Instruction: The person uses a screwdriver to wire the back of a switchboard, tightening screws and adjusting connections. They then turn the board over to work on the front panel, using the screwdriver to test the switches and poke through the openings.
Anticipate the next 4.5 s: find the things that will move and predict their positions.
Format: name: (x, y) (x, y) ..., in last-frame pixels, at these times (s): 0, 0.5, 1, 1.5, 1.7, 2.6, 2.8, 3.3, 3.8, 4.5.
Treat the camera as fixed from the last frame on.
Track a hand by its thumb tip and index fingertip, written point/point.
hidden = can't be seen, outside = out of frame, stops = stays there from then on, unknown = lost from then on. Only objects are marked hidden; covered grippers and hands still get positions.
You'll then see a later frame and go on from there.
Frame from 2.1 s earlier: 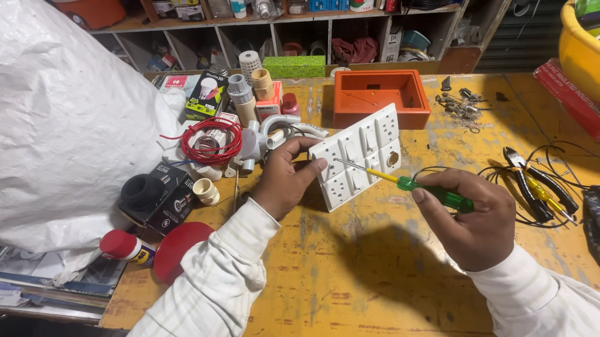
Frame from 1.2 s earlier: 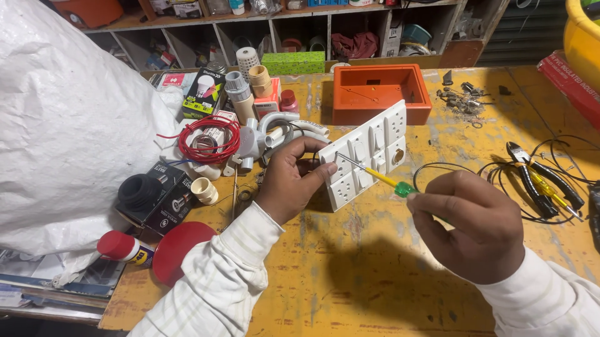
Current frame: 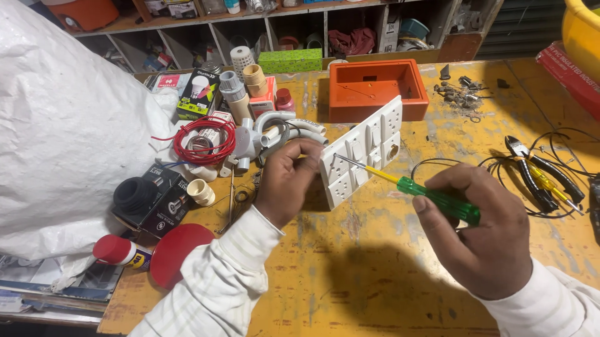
white switchboard panel: (363, 153) (356, 161) (353, 161) (364, 158) (360, 157) (352, 166) (350, 166) (349, 167) (352, 170) (364, 182)
green-handled screwdriver with yellow shaft: (403, 183) (404, 189) (437, 137) (435, 141) (436, 137) (443, 144) (443, 143) (444, 141) (437, 149) (438, 150)
left hand: (317, 154)/(325, 152) (321, 166)/(324, 161) (315, 168)/(321, 160) (321, 166)/(327, 156) (317, 166)/(321, 154) (308, 170)/(313, 161) (307, 172)/(312, 160) (306, 170)/(312, 161) (310, 170)/(315, 165) (315, 174)/(318, 169)
right hand: (423, 202)/(434, 190) (421, 207)/(420, 192) (455, 146)/(460, 153) (450, 165)/(432, 148) (449, 162)/(437, 148) (443, 156)/(444, 144) (450, 152)/(439, 145) (455, 148)/(440, 145) (421, 166)/(416, 155) (424, 173)/(414, 164)

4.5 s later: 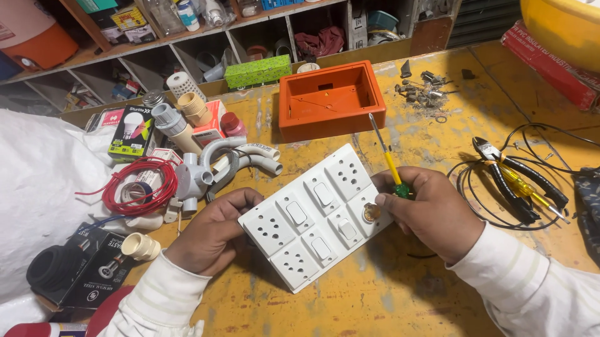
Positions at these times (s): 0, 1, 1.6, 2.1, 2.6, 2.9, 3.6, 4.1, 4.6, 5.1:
white switchboard panel: (315, 219) (315, 220) (318, 221) (321, 222) (319, 201) (331, 166) (306, 195) (305, 187) (313, 181) (315, 178)
green-handled screwdriver with yellow shaft: (394, 171) (407, 169) (406, 169) (407, 172) (404, 171) (421, 161) (430, 157) (412, 172) (420, 168) (418, 168)
left hand: (258, 219)/(262, 211) (250, 219)/(259, 205) (253, 217)/(261, 208) (252, 216)/(262, 208) (209, 181)/(230, 174) (232, 191)/(259, 177) (250, 201)/(238, 157) (243, 195)/(241, 158) (259, 220)/(264, 166) (263, 231)/(258, 161)
right hand: (381, 199)/(371, 188) (384, 200)/(380, 184) (386, 199)/(381, 185) (389, 198)/(383, 186) (390, 186)/(378, 186) (398, 181)/(392, 174) (400, 168)/(391, 160) (380, 184)/(375, 182) (390, 178)/(379, 174) (388, 178)/(375, 171)

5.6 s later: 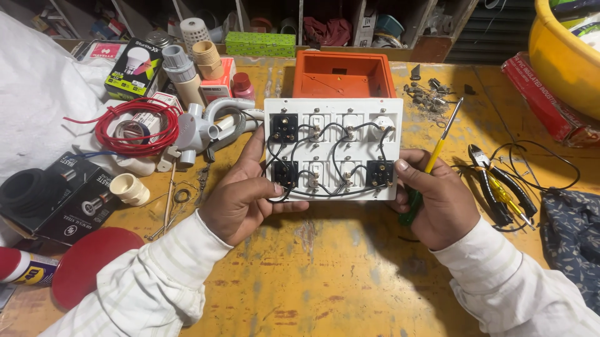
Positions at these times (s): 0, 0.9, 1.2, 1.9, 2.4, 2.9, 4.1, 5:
left hand: (275, 190)/(277, 120) (271, 197)/(279, 122) (269, 191)/(287, 128) (274, 185)/(287, 126) (268, 177)/(281, 122) (268, 168)/(286, 125) (276, 185)/(293, 126) (274, 181)/(285, 128)
right hand: (403, 164)/(394, 158) (405, 164)/(395, 159) (407, 168)/(394, 154) (405, 177)/(399, 150) (407, 169)/(390, 155) (413, 166)/(392, 155) (414, 159)/(399, 158) (408, 164)/(392, 160)

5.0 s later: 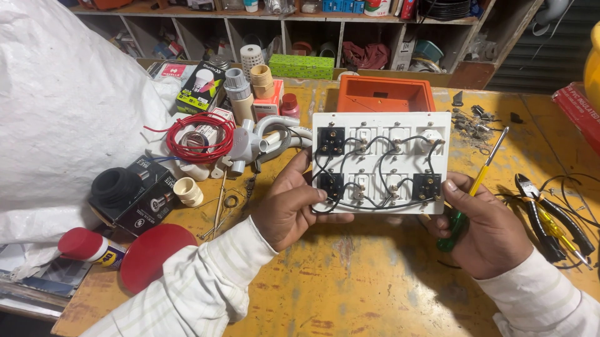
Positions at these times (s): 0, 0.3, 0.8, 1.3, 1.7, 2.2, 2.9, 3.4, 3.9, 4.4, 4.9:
white switchboard panel: (379, 164) (377, 165) (376, 165) (373, 165) (374, 165) (373, 166) (368, 172) stops
left hand: (322, 193)/(332, 145) (320, 186)/(330, 147) (320, 184)/(329, 145) (318, 184)/(327, 144) (315, 177)/(329, 147) (320, 179)/(330, 151) (318, 176)/(326, 156) (309, 169)/(332, 150) (319, 173)/(334, 155) (306, 166)/(329, 157) (303, 163)/(317, 167)
right hand: (450, 186)/(433, 180) (448, 188)/(432, 180) (447, 188)/(434, 182) (445, 189)/(439, 184) (446, 189)/(437, 185) (444, 192)/(437, 186) (437, 197)/(433, 190) stops

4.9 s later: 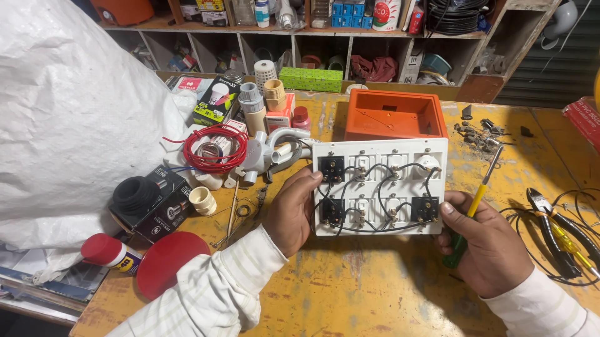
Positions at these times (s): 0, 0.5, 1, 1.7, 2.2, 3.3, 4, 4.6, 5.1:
left hand: (314, 175)/(328, 179) (319, 180)/(339, 170) (335, 184)/(341, 165) (335, 183)/(344, 163) (337, 186)/(345, 163) (339, 192)/(344, 161) (337, 188)/(345, 160) (336, 186)/(344, 159) (329, 179)/(344, 165)

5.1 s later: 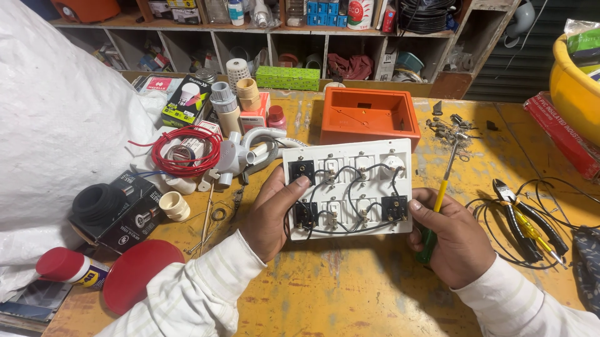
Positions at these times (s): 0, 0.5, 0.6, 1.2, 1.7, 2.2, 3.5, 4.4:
left hand: (303, 179)/(319, 164) (291, 171)/(314, 166) stops

